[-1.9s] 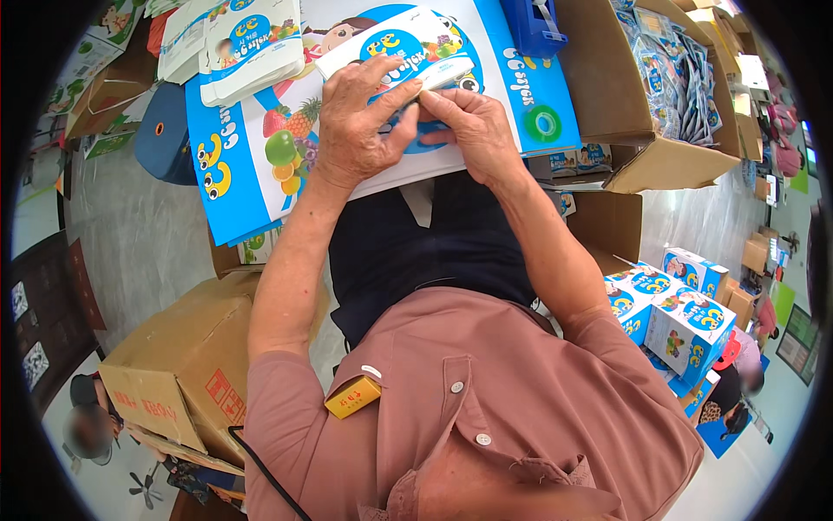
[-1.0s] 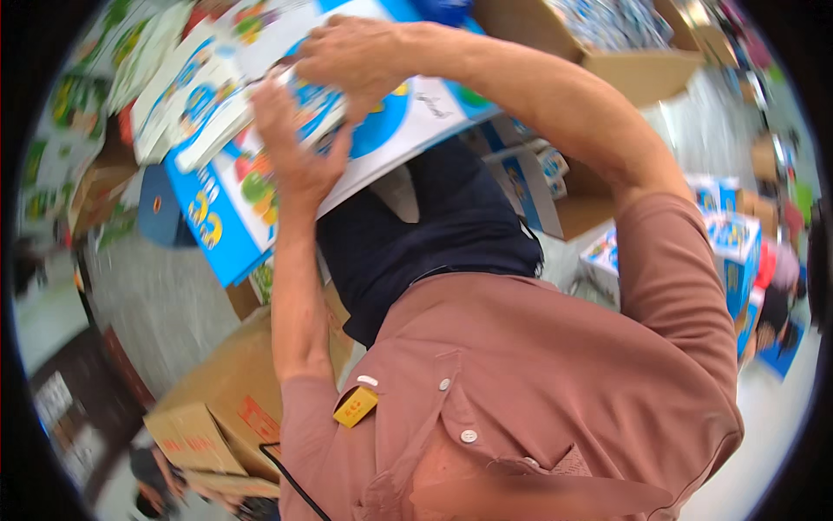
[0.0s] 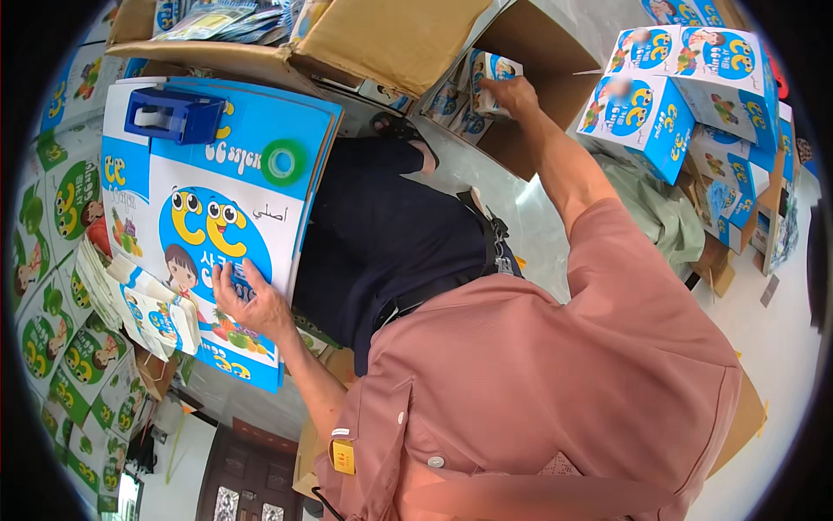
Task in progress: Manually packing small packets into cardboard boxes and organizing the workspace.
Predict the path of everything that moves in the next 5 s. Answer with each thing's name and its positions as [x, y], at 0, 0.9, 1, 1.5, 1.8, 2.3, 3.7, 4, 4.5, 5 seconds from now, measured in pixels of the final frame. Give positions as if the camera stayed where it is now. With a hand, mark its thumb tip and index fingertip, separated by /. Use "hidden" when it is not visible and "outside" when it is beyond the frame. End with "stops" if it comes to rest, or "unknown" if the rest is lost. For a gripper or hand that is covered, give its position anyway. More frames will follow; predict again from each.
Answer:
blue and white printed small box: [495, 81] [447, 121] [445, 120] hidden hidden hidden hidden hidden hidden hidden
blue and white folding box with white interior: [156, 317] [156, 317] [156, 317] [156, 317] [156, 317] [165, 287] [140, 324] [171, 296] [190, 327] [193, 288]
left hand: [244, 265]/[228, 265] [238, 275]/[221, 276] [238, 274]/[222, 275] [244, 278]/[227, 279] [250, 267]/[230, 274] [136, 339]/[147, 353] [150, 375]/[152, 404] [169, 347]/[164, 372] [191, 371]/[185, 399] [197, 336]/[182, 350]
right hand: [477, 85]/[500, 90] [441, 109]/[467, 115] [436, 107]/[455, 110] [446, 90]/[443, 90] [492, 63]/[488, 61] [185, 269]/[182, 243] [95, 321]/[96, 249] [150, 291]/[135, 204] [167, 335]/[112, 250] [197, 314]/[160, 221]

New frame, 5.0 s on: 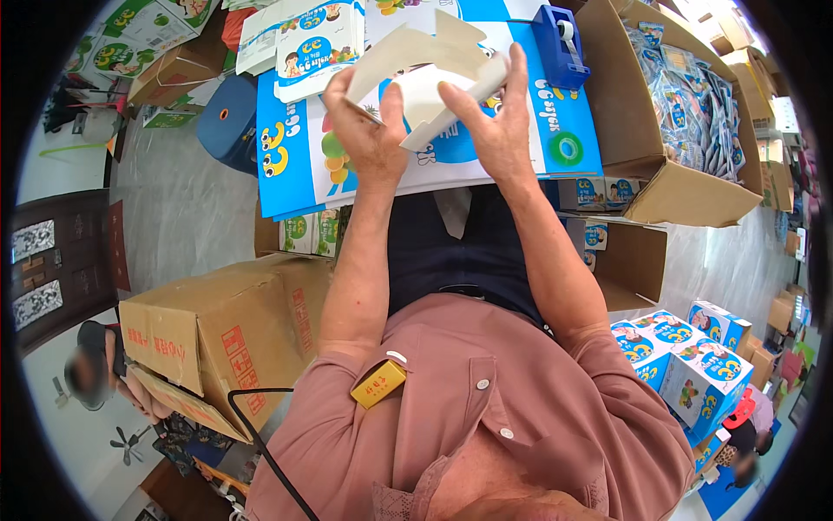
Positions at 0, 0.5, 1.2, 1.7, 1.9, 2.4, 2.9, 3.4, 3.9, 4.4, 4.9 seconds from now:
blue and white folding box with white interior: [427, 81] [451, 78] [453, 90] [459, 103] [465, 104] [468, 107] [455, 102] [438, 104] [445, 105] [406, 104] [407, 107]
left hand: [396, 91]/[349, 72] [430, 85]/[372, 44] [432, 90]/[418, 53] [430, 93]/[418, 65] [439, 84]/[427, 60] [429, 72]/[425, 68] [423, 97]/[406, 71] [435, 175]/[384, 103] [436, 171]/[396, 108] [418, 172]/[361, 105] [407, 177]/[351, 109]
right hand: [452, 92]/[514, 51] [443, 81]/[514, 44] [472, 83]/[483, 58] [480, 70]/[479, 49] [474, 90]/[482, 63] [488, 59]/[483, 53] [506, 58]/[507, 47] [487, 165]/[500, 98] [447, 123]/[443, 117] [502, 117]/[494, 97] [629, 94]/[651, 70]

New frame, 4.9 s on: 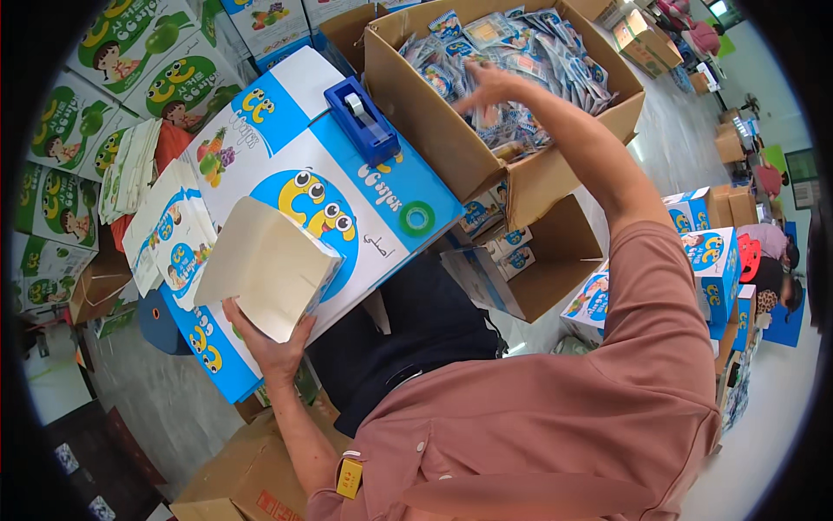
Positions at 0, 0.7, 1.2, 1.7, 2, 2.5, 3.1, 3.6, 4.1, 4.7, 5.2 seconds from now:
blue and white folding box with white interior: [273, 267] [253, 285] [247, 283] [229, 297] [223, 290] [241, 297] [208, 299] stops
loose handful of blue snack packets: hidden [464, 54] outside [221, 168] [248, 210] [254, 219] stops
thick stack of blue snack packets: hidden hidden hidden hidden hidden [305, 161] [312, 148] [325, 166] [353, 231] [362, 244] [326, 282]
left hand: [309, 322]/[235, 297] [297, 326]/[223, 316] [295, 324]/[219, 315] [283, 330]/[208, 328] [277, 322]/[206, 320] [328, 325]/[295, 313] [244, 341]/[235, 354] [343, 267]/[300, 240] [346, 267]/[316, 256] [343, 255]/[329, 255] [328, 289]/[325, 274]
right hand: [456, 103]/[467, 58] [491, 81]/[492, 61] outside [285, 156]/[239, 140] [314, 218]/[253, 214] [302, 163]/[287, 143] [318, 116]/[310, 105] [341, 128]/[328, 132] [335, 201]/[319, 186] [343, 228]/[328, 216] [313, 244]/[315, 226]

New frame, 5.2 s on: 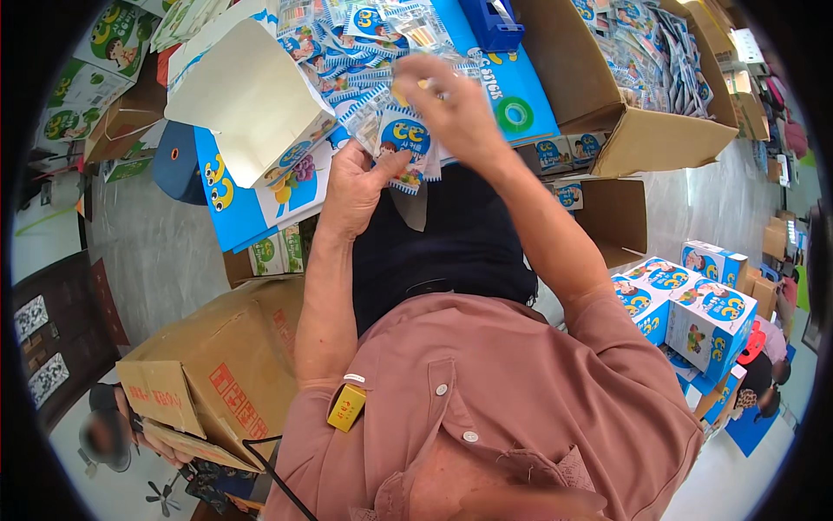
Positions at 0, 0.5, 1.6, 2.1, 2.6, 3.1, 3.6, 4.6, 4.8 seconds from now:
thick stack of blue snack packets: [397, 137] [379, 125] [436, 112] [418, 104] [417, 113] [412, 119] [403, 114] [412, 122] [416, 135]
left hand: [397, 144]/[398, 130] [383, 127]/[380, 112] [445, 131]/[421, 90] [432, 125]/[412, 91] [431, 130]/[399, 90] [432, 135]/[404, 101] [431, 129]/[392, 93] [425, 143]/[397, 102] [423, 142]/[400, 108]
right hand: [405, 88]/[412, 75] [439, 94]/[460, 94] [457, 75]/[472, 59] [425, 58]/[430, 55] [444, 77]/[431, 69] [442, 18]/[425, 4] [415, 37]/[404, 22] [384, 14]/outside [414, 58]/[402, 47]

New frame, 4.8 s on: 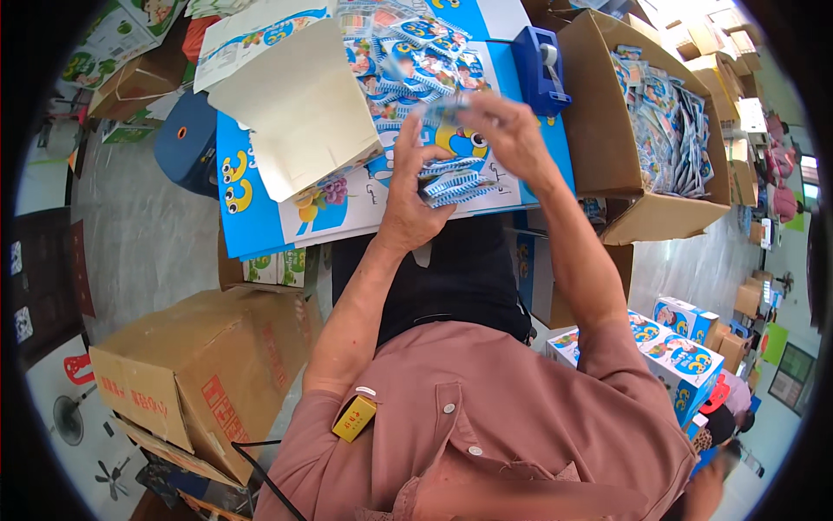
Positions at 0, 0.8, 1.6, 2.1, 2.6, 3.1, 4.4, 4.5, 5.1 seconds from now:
thick stack of blue snack packets: [454, 182] [455, 182] [452, 170] [450, 178] [447, 173] [455, 166] [455, 168] [453, 171] [453, 158]
left hand: [456, 190]/[448, 154] [456, 189]/[444, 148] [461, 191]/[439, 149] [461, 198]/[441, 153] [461, 193]/[430, 139] [466, 191]/[440, 141] [462, 195]/[440, 144] [459, 192]/[439, 141] [470, 193]/[423, 116]
right hand: [469, 106]/[458, 91] [467, 61]/[453, 47] [458, 43]/[414, 13] [477, 71]/[470, 48] [468, 112]/[440, 123] [476, 83]/[488, 68] [448, 86]/[453, 59] [459, 107]/[458, 86] [482, 86]/[428, 108]

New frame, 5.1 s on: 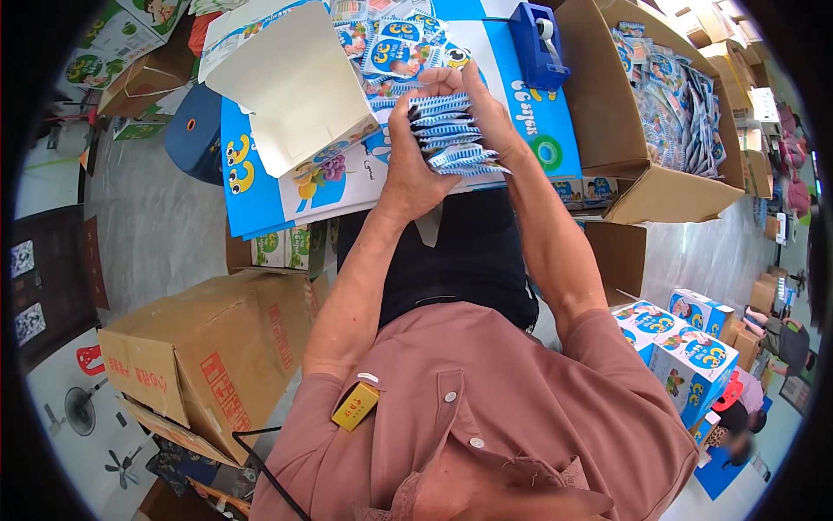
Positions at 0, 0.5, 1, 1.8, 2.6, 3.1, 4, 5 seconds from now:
thick stack of blue snack packets: [450, 134] [452, 116] [407, 131] [317, 119] [313, 109] [305, 115] stops
small stack of blue snack packets: hidden hidden hidden hidden hidden [388, 100] [396, 124] [424, 132]
left hand: [469, 168]/[416, 92] [465, 150]/[418, 88] [457, 166]/[378, 96] [341, 110]/[322, 105] [335, 119]/[324, 109] [422, 101]/[390, 93] [406, 132]/[402, 119] [432, 134]/[409, 110]
right hand: [474, 60]/[423, 85] [509, 72]/[449, 67] [508, 76]/[441, 82] [345, 92]/[354, 91] [415, 31]/[435, 26] [423, 72]/[436, 37] [436, 26]/[459, 53] [445, 61]/[462, 75]

